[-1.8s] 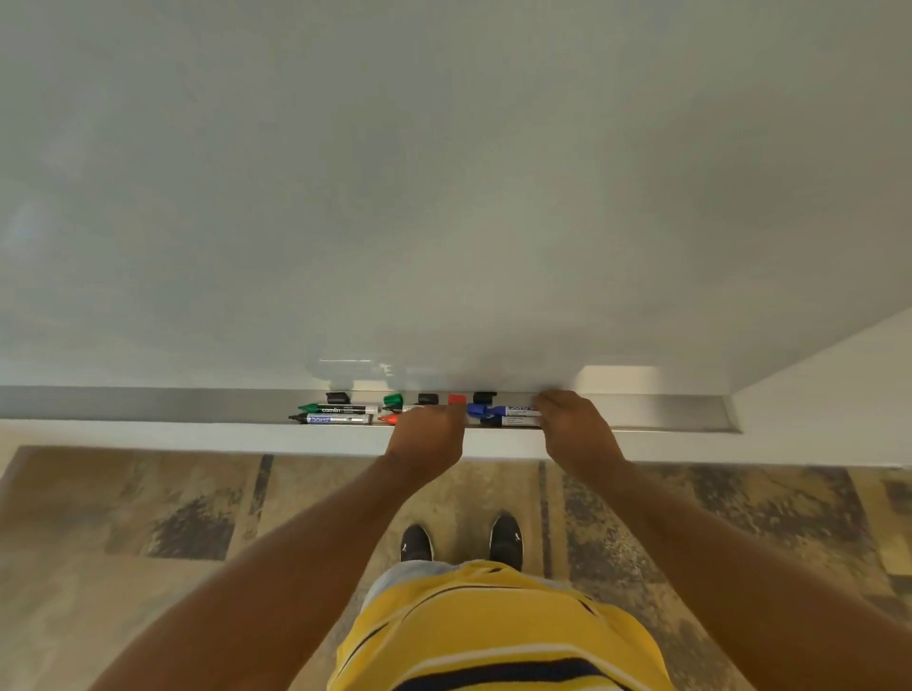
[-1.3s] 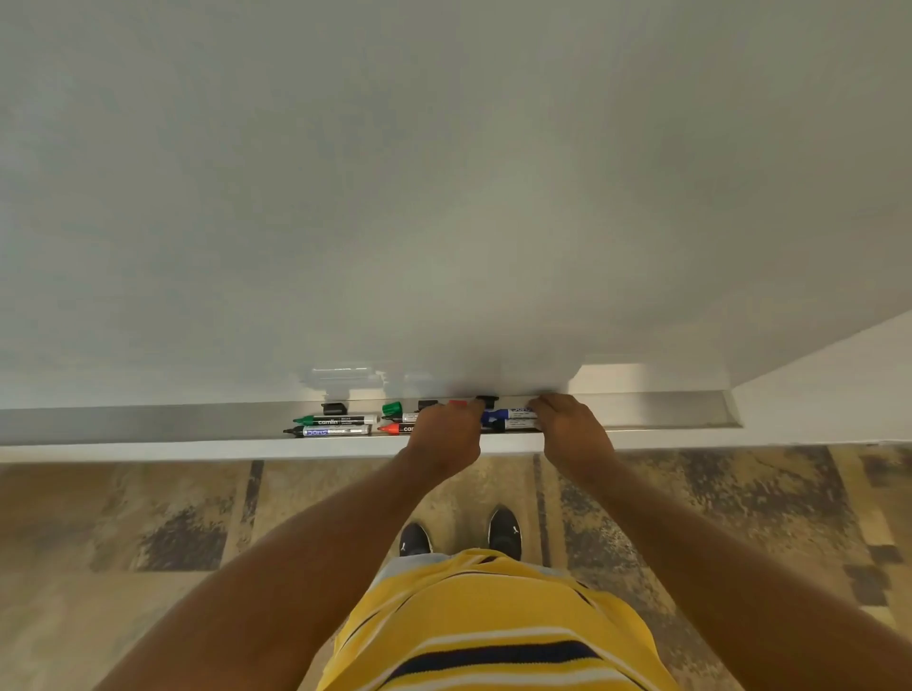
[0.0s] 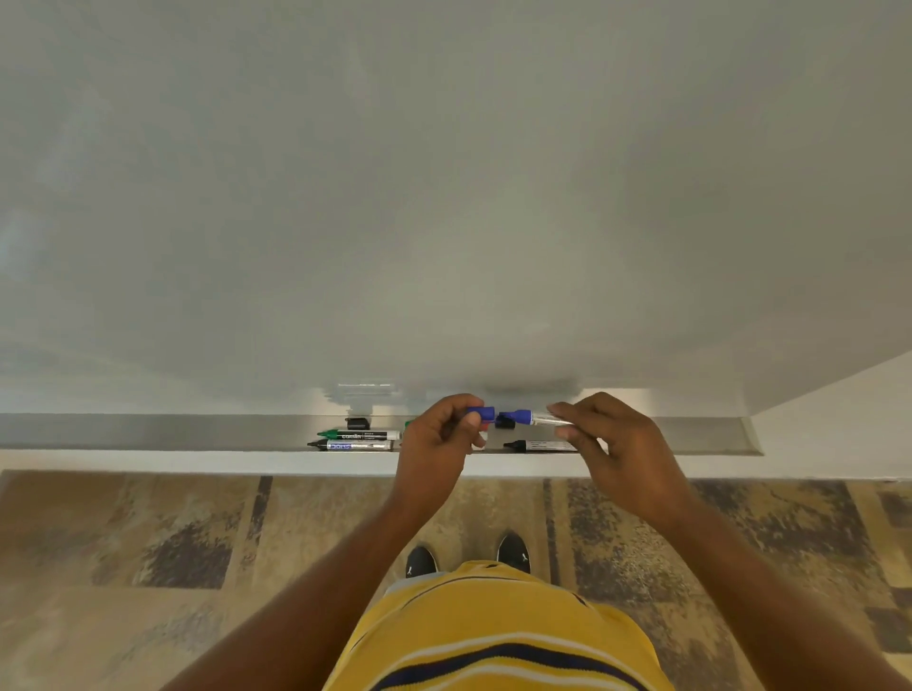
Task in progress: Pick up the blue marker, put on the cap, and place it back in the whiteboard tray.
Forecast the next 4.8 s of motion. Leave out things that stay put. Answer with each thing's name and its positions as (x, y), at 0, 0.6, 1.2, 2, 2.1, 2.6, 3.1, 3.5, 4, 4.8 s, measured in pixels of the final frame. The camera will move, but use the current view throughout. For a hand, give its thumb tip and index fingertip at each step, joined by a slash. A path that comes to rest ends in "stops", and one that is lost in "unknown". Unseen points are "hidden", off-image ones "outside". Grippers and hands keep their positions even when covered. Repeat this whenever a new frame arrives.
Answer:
blue marker cap: (482, 415) (496, 420) (533, 407) (524, 433) stops
black marker: (547, 446) (547, 446) (547, 446) (547, 446) (547, 446) (547, 447) (554, 409) (541, 414) (535, 406) (547, 448)
black marker cap: (504, 425) (504, 425) (504, 425) (509, 422) (509, 422) (487, 427) (490, 414) (503, 416) (501, 409) (520, 448)
left hand: (468, 417)/(481, 406) (473, 421)/(485, 407) (482, 416)/(489, 401) (492, 431)/(490, 424) (492, 432)/(491, 423) (484, 435)/(484, 426) (482, 424)/(493, 410) (489, 421)/(503, 413) (481, 408)/(497, 407) (509, 451)/(511, 446)
right hand: (565, 429)/(552, 401) (551, 429)/(543, 404) (585, 427)/(573, 404) (583, 450)/(567, 432) (573, 453)/(565, 439) (569, 462)/(556, 441) (589, 422)/(575, 394) (580, 425)/(559, 396) (576, 417)/(557, 390) (585, 467)/(564, 441)

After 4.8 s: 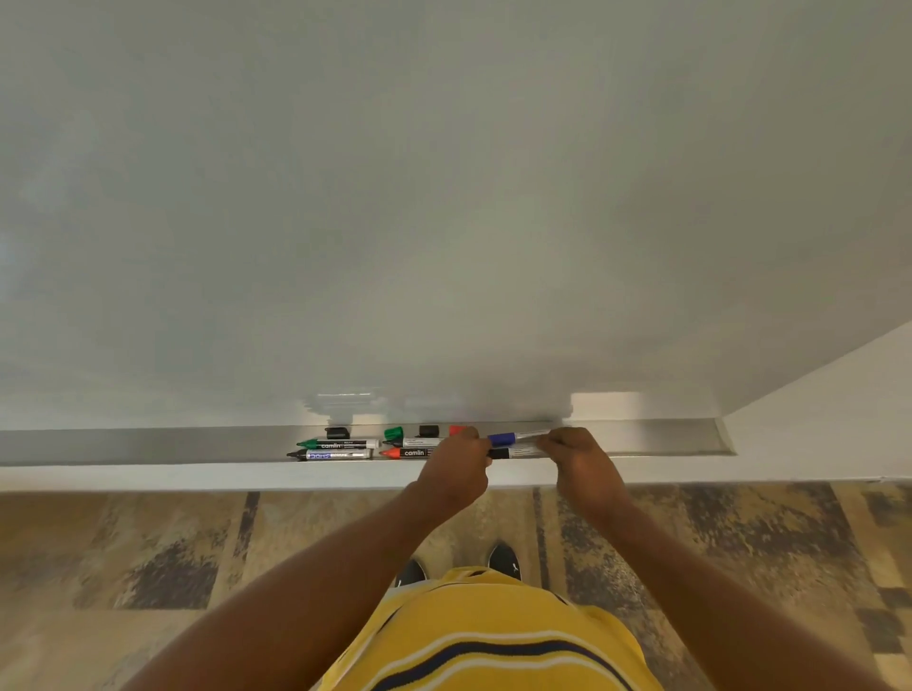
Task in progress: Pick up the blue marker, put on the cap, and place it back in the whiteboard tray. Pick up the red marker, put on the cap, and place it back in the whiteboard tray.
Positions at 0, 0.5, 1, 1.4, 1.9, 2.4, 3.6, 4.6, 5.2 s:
black marker: (524, 452) (529, 452) (514, 451) (501, 453) stops
red marker: (413, 453) (413, 453) (413, 453) (413, 453) (386, 456) (430, 457) (524, 454) (430, 425) (424, 420)
red marker cap: (457, 429) (457, 429) (457, 429) (457, 429) (457, 429) (457, 429) (468, 425) (400, 418) (410, 418)
left hand: (486, 455)/(489, 451) (489, 462)/(491, 448) (456, 480)/(465, 457) (401, 470)/(405, 471) (373, 461)/(382, 456) (393, 435)/(402, 423) (466, 425)/(464, 432) (385, 421)/(393, 411) (389, 416)/(403, 410)
right hand: (561, 469)/(541, 444) (554, 467)/(538, 438) (531, 465)/(516, 436) (455, 467)/(440, 446) (440, 468)/(434, 451) (486, 474)/(473, 455) (552, 473)/(543, 456) (496, 437)/(471, 408) (482, 425)/(460, 399)

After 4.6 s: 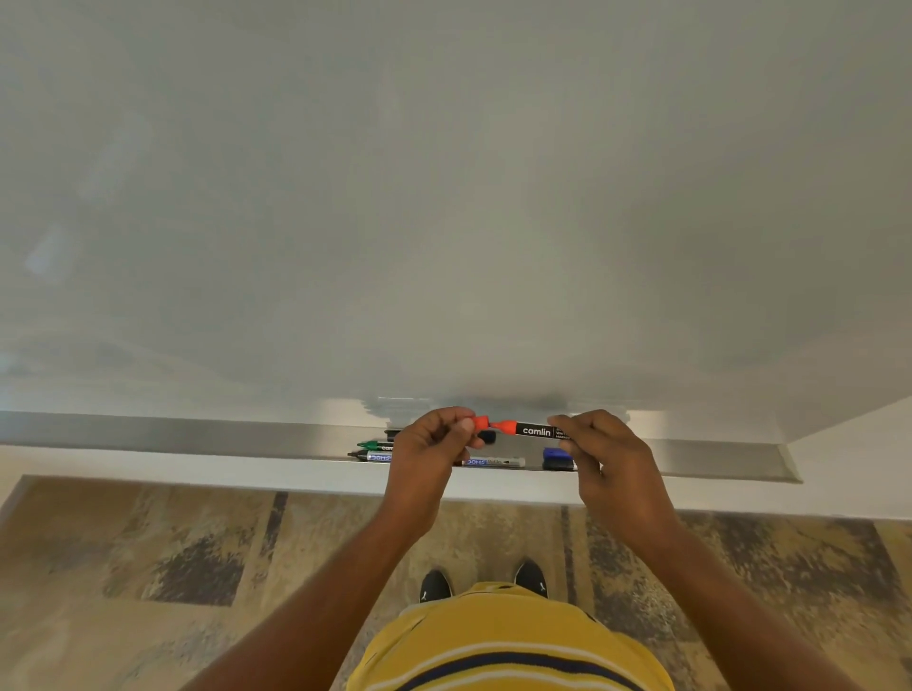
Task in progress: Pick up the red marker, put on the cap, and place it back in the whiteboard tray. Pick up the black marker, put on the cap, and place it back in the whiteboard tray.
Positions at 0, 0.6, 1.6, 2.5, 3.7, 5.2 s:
red marker: (534, 430) (527, 424) (508, 447) (506, 459) stops
red marker cap: (480, 423) (490, 424) (482, 446) (474, 457) stops
black marker with blue label: (489, 462) (489, 462) (489, 462) (479, 460) (560, 476) (550, 415)
black marker cap: (487, 436) (487, 436) (487, 436) (487, 436) (489, 440) (477, 411)
left hand: (466, 425)/(474, 416) (470, 420)/(483, 415) (429, 452)/(437, 445) (434, 449)/(445, 447) (479, 445)/(478, 444) (464, 417)/(476, 403)
right hand: (575, 448)/(553, 417) (562, 435)/(542, 407) (550, 465)/(531, 446) (514, 473)/(499, 459) (580, 496)/(578, 483) (582, 428)/(569, 409)

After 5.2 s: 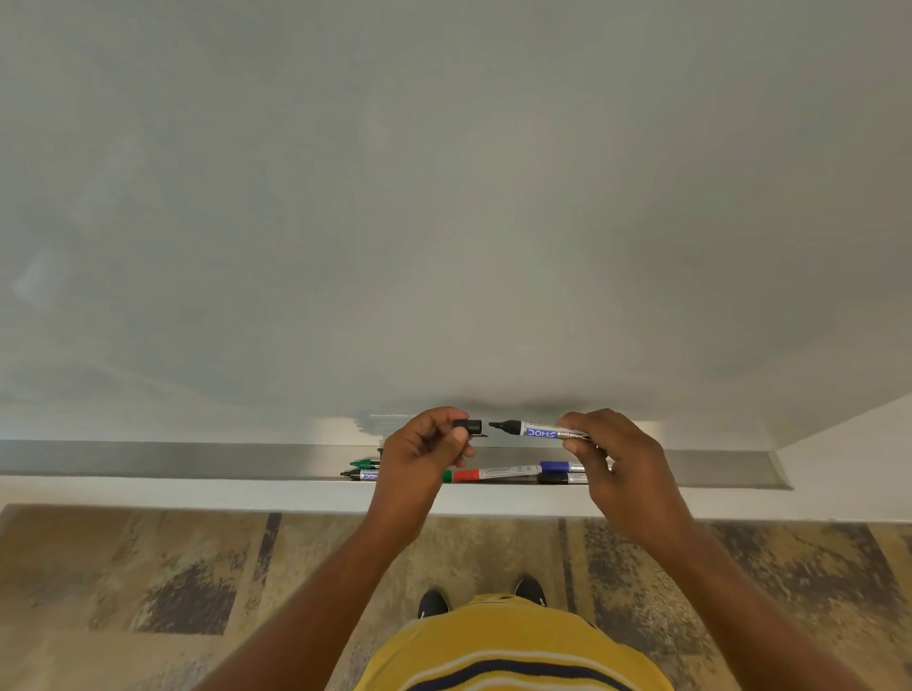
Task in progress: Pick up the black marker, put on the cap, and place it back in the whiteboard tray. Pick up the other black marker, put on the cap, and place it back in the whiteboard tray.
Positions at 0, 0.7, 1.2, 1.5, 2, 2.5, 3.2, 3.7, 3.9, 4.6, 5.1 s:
blue marker: (579, 467) (579, 467) (579, 467) (579, 467) (598, 459) (581, 463) stops
black marker: (577, 479) (577, 479) (577, 479) (577, 479) (601, 469) (585, 474) stops
black marker with blue label: (540, 430) (517, 419) (518, 431) (519, 446) (517, 461) (516, 459) (472, 466) stops
black marker cap: (469, 427) (479, 421) (480, 437) (484, 455) hidden hidden (463, 466) stops
black marker with blue label: (366, 474) (366, 474) (366, 474) (366, 474) (366, 474) (366, 474) (366, 474) (366, 474) (376, 474) (422, 473) (473, 488)
left hand: (456, 434)/(467, 419) (461, 426)/(475, 409) (478, 443)/(482, 449) (478, 460)/(482, 465) (466, 475)/(475, 472) (463, 476)/(474, 473) (419, 479)/(429, 463) (342, 490)/(350, 473) (325, 491)/(337, 465) (346, 471)/(368, 459) (382, 465)/(390, 462)
right hand: (572, 442)/(560, 423) (553, 429)/(537, 408) (559, 441)/(540, 414) (604, 483)/(582, 457) (615, 486)/(591, 461) (594, 484)/(578, 464) (514, 470)/(501, 456) (410, 483)/(396, 468) (411, 487)/(398, 478) (449, 487)/(437, 479) (484, 503)/(481, 490)

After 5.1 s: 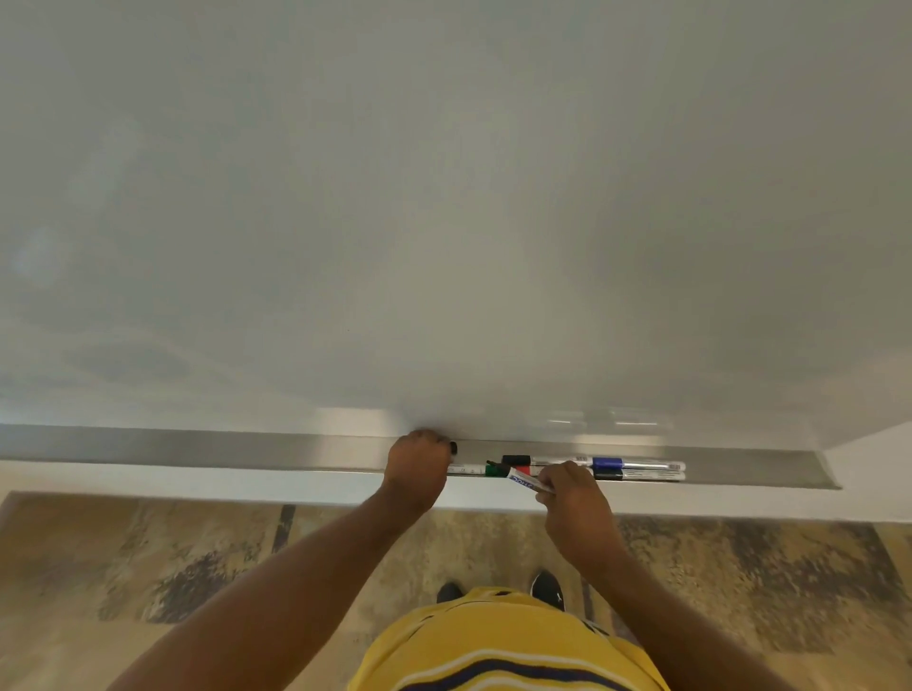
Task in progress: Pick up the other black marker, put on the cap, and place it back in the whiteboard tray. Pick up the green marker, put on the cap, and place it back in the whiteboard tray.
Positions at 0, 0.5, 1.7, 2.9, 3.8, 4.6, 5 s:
black marker with blue label: (530, 483) (535, 469) (502, 427) (439, 436) (431, 445) (481, 462) (481, 462)
black marker cap: (452, 447) (447, 440) (466, 422) (406, 438) (406, 450) (413, 464) (413, 464)
green marker: (465, 469) (465, 469) (465, 469) (465, 469) (464, 451) (578, 451) (589, 453)
left hand: (436, 458)/(441, 455) (445, 440)/(446, 443) (450, 419)/(454, 409) (400, 443)/(409, 434) (394, 455)/(408, 449) (495, 470)/(491, 464) (499, 470)/(498, 464)
right hand: (543, 498)/(540, 485) (546, 486)/(542, 480) (532, 440)/(514, 413) (491, 476)/(470, 456) (507, 475)/(480, 445) (602, 479)/(590, 454) (614, 486)/(598, 459)

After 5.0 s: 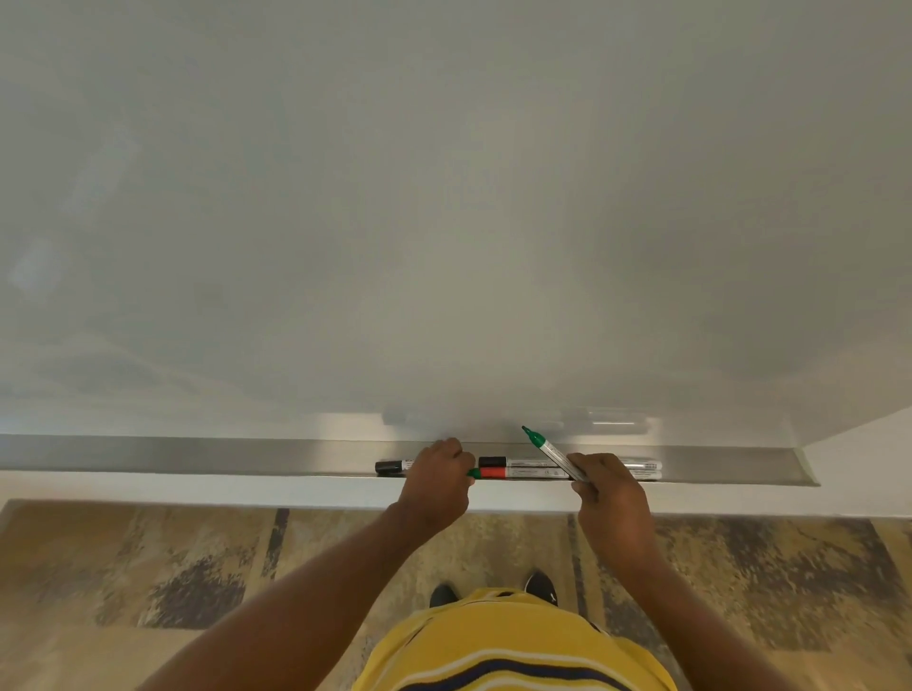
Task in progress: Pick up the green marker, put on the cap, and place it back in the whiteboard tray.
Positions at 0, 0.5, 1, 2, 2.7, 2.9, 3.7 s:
blue marker: (631, 464) (631, 464) (631, 464) (631, 464) (631, 464) (631, 464) (604, 464)
black marker: (638, 474) (638, 474) (638, 474) (638, 474) (638, 474) (638, 474) (604, 474)
black marker with blue label: (408, 467) (408, 467) (408, 467) (408, 467) (408, 467) (444, 468) (450, 471)
green marker: (557, 454) (526, 438) (498, 439) (426, 446) (439, 456) (442, 458) (449, 461)
green marker cap: (475, 473) (451, 441) (453, 440) hidden hidden hidden (388, 457)
left hand: (474, 473)/(473, 466) (435, 446)/(450, 433) (434, 443)/(448, 430) (395, 450)/(405, 449) (403, 470)/(420, 458) (412, 467)/(422, 461) (420, 469)/(438, 459)
right hand: (584, 487)/(568, 460) (564, 454)/(547, 426) (541, 455)/(513, 425) (527, 460)/(518, 430) (540, 480)/(519, 454) (530, 479)/(512, 453) (627, 485)/(603, 466)

